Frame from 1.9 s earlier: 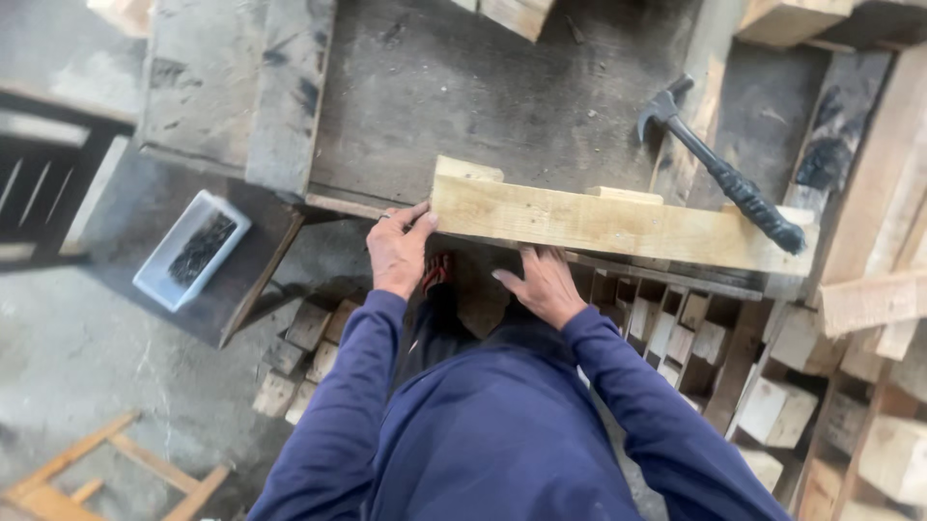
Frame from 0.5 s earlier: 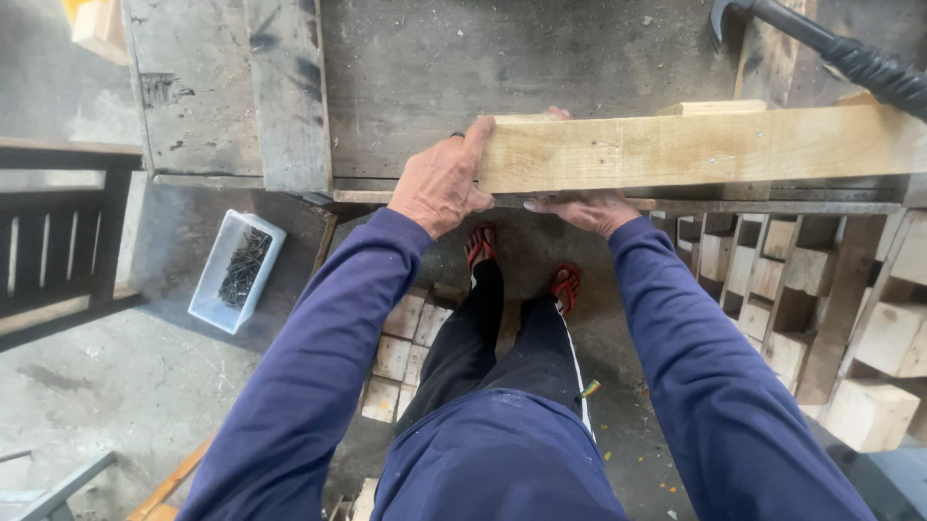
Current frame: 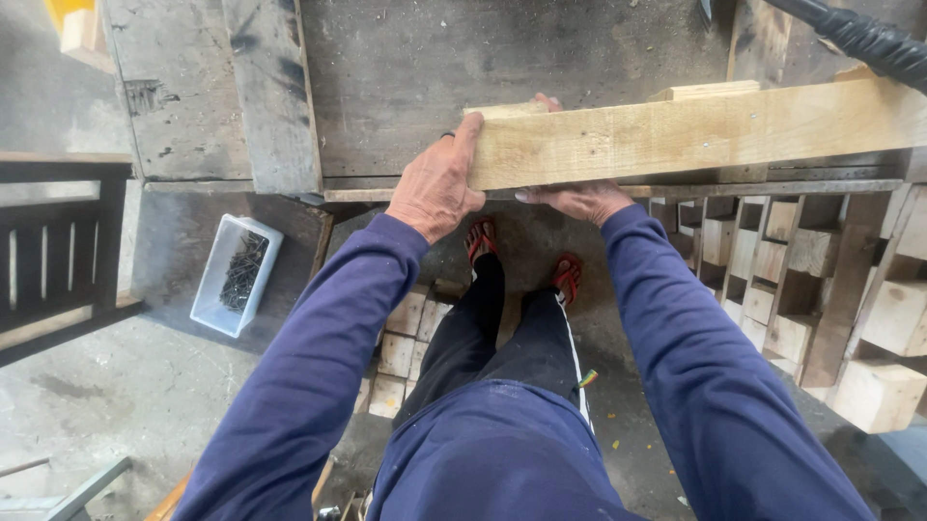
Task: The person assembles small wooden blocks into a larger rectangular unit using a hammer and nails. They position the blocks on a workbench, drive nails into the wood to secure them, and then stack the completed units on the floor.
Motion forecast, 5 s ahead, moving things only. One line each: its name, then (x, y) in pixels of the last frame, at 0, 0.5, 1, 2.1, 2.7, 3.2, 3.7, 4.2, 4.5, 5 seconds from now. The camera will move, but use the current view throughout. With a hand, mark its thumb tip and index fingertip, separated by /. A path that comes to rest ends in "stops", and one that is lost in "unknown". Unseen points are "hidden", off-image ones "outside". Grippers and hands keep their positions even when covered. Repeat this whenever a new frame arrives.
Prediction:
black claw hammer: (826, 20) (826, 20) (826, 20) (826, 20) (826, 20) (826, 20) outside (848, 13) (652, 229) (654, 225)
pale yellow plank with blocks attached: (695, 135) (699, 131) (692, 128) (712, 129) (727, 126) stops
small bunch of dark nails: hidden hidden hidden hidden hidden (415, 143) (510, 172) (497, 116) (502, 122) (522, 130)
left hand: (475, 198)/(474, 114) (493, 207)/(474, 95) (472, 167)/(465, 152) (421, 173)/(429, 163) (494, 194)/(489, 95) (450, 144)/(417, 118) (478, 155)/(482, 149) (524, 102)/(516, 96) (525, 113)/(517, 108) (544, 128)/(540, 117)
right hand: (506, 202)/(537, 98) (505, 196)/(531, 95) (507, 191)/(539, 92) (536, 220)/(562, 159) (520, 188)/(526, 112) (562, 233)/(566, 168) (865, 19)/outside (873, 77)/(863, 44) (635, 314)/(632, 299) (633, 320)/(629, 300)

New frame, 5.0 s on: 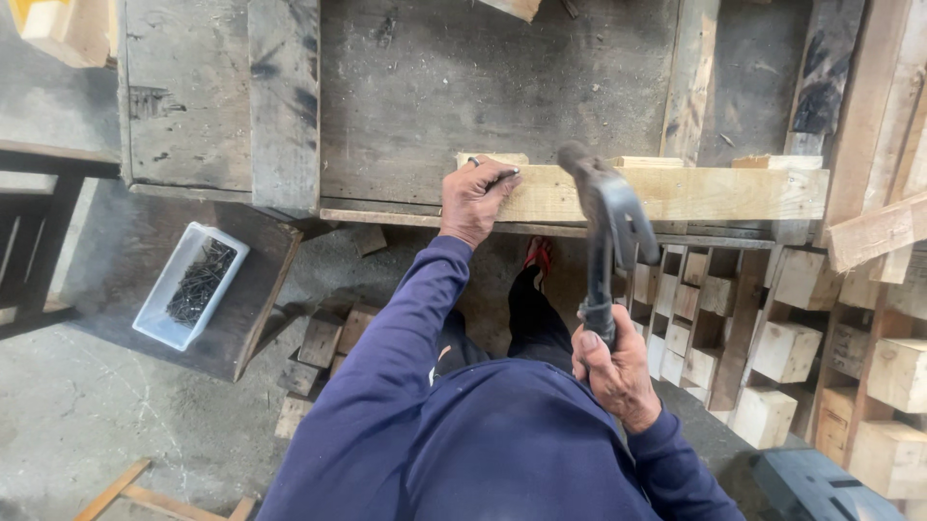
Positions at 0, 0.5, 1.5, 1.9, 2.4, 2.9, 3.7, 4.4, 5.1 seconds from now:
black claw hammer: (601, 260) (574, 247) (717, 275) (603, 234) (573, 240) (571, 238) (576, 251) (580, 261) (569, 258)
small bunch of dark nails: (500, 178) (500, 179) hidden hidden hidden hidden hidden (474, 194) (468, 201)
left hand: (518, 179)/(515, 170) (517, 180)/(515, 170) (439, 144)/(433, 154) (442, 141)/(434, 150) (445, 144)/(437, 153) (441, 140)/(432, 147) (463, 181)/(454, 146) (488, 194)/(486, 184) (492, 204)/(479, 173)
right hand: (585, 334)/(581, 319) (569, 313)/(570, 316) (682, 357)/(645, 324) (602, 290)/(598, 306) (584, 289)/(581, 304) (580, 279)/(577, 300) (587, 299)/(578, 316) (579, 315)/(573, 319) (581, 319)/(579, 328)

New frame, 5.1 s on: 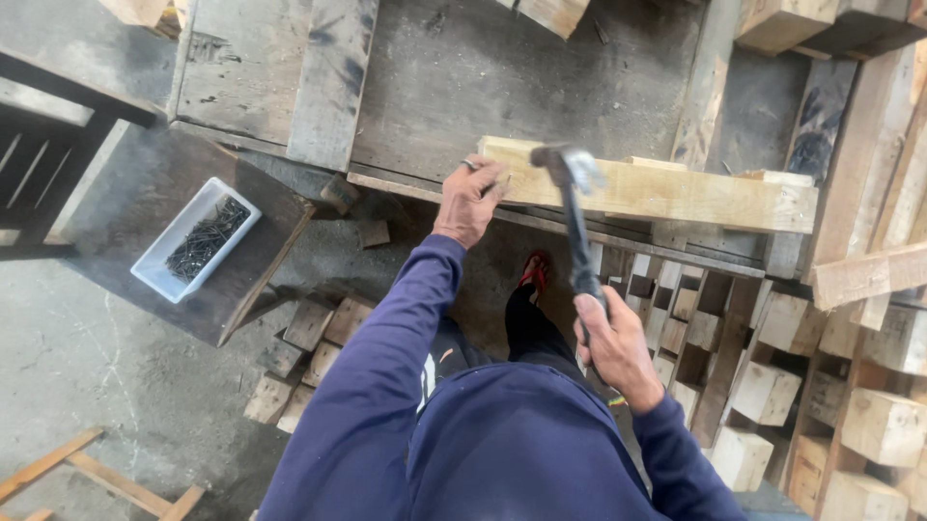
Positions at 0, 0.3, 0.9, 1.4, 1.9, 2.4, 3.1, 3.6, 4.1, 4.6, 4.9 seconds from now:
black claw hammer: (578, 243) (633, 239) (642, 246) (806, 340) (846, 340) (526, 274) (706, 256) (829, 171) (791, 158) (783, 153) (787, 173)
pale yellow plank with blocks attached: (652, 192) (652, 192) (641, 186) (642, 188) (646, 190) (651, 203) (648, 212) (742, 175) (727, 162) (790, 75) outside
left hand: (511, 190)/(503, 160) (487, 225)/(469, 122) (493, 213)/(486, 126) (497, 214)/(488, 125) (495, 217)/(490, 127) (487, 156)/(503, 167) (469, 213)/(460, 153) (640, 156)/(633, 139) (670, 149)/(624, 151) (630, 126)/(596, 100) outside
right hand: (585, 296)/(580, 309) (607, 310)/(595, 298) (616, 270)/(605, 285) (689, 299)/(661, 287) (803, 327)/(754, 292) (529, 316)/(533, 330) (686, 300)/(672, 295) (836, 211)/(848, 196) (820, 180)/(818, 167) (819, 171)/(803, 176) (748, 152)/(737, 147)

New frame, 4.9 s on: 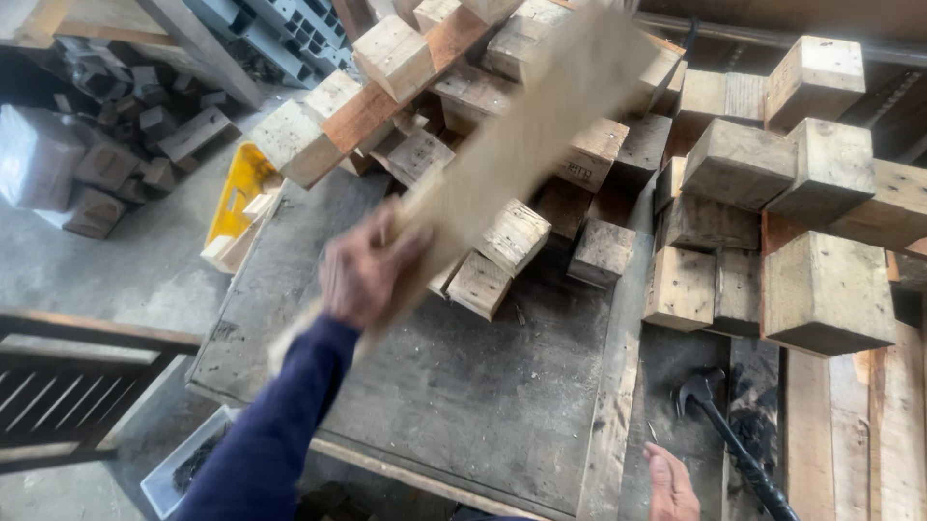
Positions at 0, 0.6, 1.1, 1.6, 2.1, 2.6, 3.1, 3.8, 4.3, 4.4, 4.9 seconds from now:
pale yellow plank with blocks attached: (463, 195) (411, 123) (361, 123) (361, 123) hidden hidden hidden hidden hidden hidden hidden
wooden block: (387, 249) (388, 245) (389, 242) (411, 286) (429, 475) (440, 469) stops
wooden block: (431, 272) (431, 272) (431, 272) (460, 307) (476, 476) (479, 467) (482, 449) (497, 459) stops
wooden block: (479, 285) (479, 285) (479, 285) (506, 321) (542, 477) (558, 476) (554, 457) outside outside outside outside
reddish-tan wooden plank: outside outside outside outside outside outside outside (834, 483) stops
left hand: (417, 238)/(401, 212) (452, 164)/(445, 124) (385, 252)/(358, 233) (410, 279)/(392, 278) (415, 478)/(389, 443) outside/(549, 436) (560, 499)/(559, 422) outside/(697, 514) outside/(515, 493) outside/(471, 484) (435, 501)/(424, 425)
right hand: (661, 448)/(657, 436) (650, 494)/(646, 485) (485, 339)/(522, 295) (517, 361)/(546, 317) outside/(581, 454) outside outside outside outside outside outside/(699, 518)

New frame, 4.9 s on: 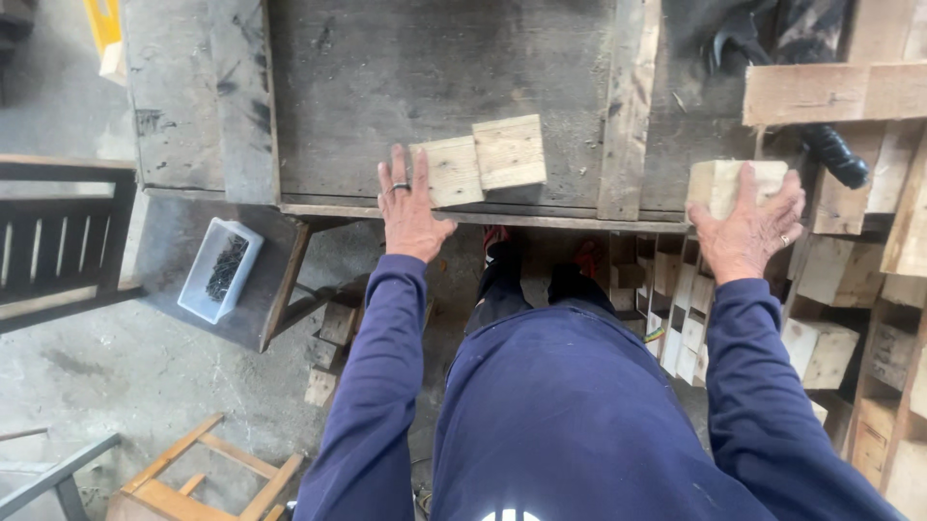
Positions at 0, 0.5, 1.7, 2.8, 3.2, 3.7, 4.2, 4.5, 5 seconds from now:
wooden block: (448, 172) (448, 172) (443, 176) (425, 187) (426, 189) (431, 181) stops
wooden block: (508, 152) (508, 153) (570, 191) (569, 196) (568, 196) (591, 186) stops
reddish-tan wooden plank: (855, 93) (855, 93) (855, 93) (855, 93) (855, 93) (855, 93) (910, 122) (886, 149) (697, 152)
left hand: (453, 226)/(419, 147) (422, 204)/(382, 122) (393, 187)/(413, 144) (420, 231)/(437, 152) (436, 244)/(445, 141) (698, 206)/(684, 150) (760, 102)/(741, 107) (704, 119)/(693, 105) (534, 167)/(538, 139)
right hand: (680, 205)/(741, 167) (529, 191)/(493, 119) (588, 231)/(569, 160) (595, 225)/(570, 166) (584, 232)/(566, 164) (700, 239)/(741, 211) (892, 214)/(910, 198) outside outside

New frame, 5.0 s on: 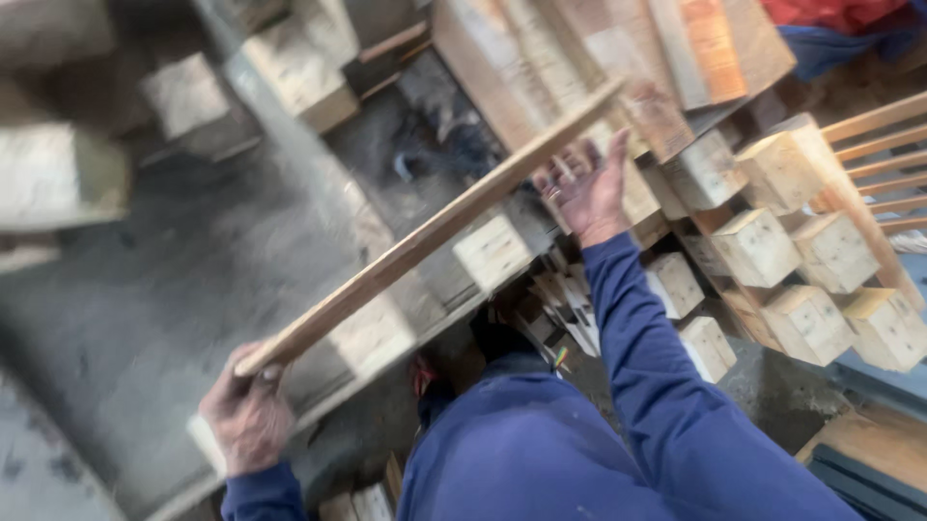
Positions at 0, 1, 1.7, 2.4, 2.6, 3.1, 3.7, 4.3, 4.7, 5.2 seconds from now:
wooden block: (492, 252) (492, 252) (492, 252) (485, 234) (487, 231) (495, 234) (475, 228) (445, 238) hidden hidden
reddish-tan wooden plank: (435, 229) (358, 300) (366, 314) (363, 338) (357, 343) (355, 350) (360, 325) (343, 230) stops
left hand: (280, 365)/(268, 343) (176, 447)/(147, 438) (210, 435)/(180, 426) (510, 276)/(482, 229) (506, 280)/(480, 230) (506, 284)/(482, 234) (507, 265)/(483, 215) (423, 428)/(416, 417) outside outside
right hand: (630, 132)/(584, 140) (510, 227)/(503, 205) (522, 241)/(519, 225) (511, 284)/(498, 208) (506, 280)/(488, 207) (507, 283)/(486, 217) (507, 261)/(500, 202) (439, 428)/(426, 420) outside outside

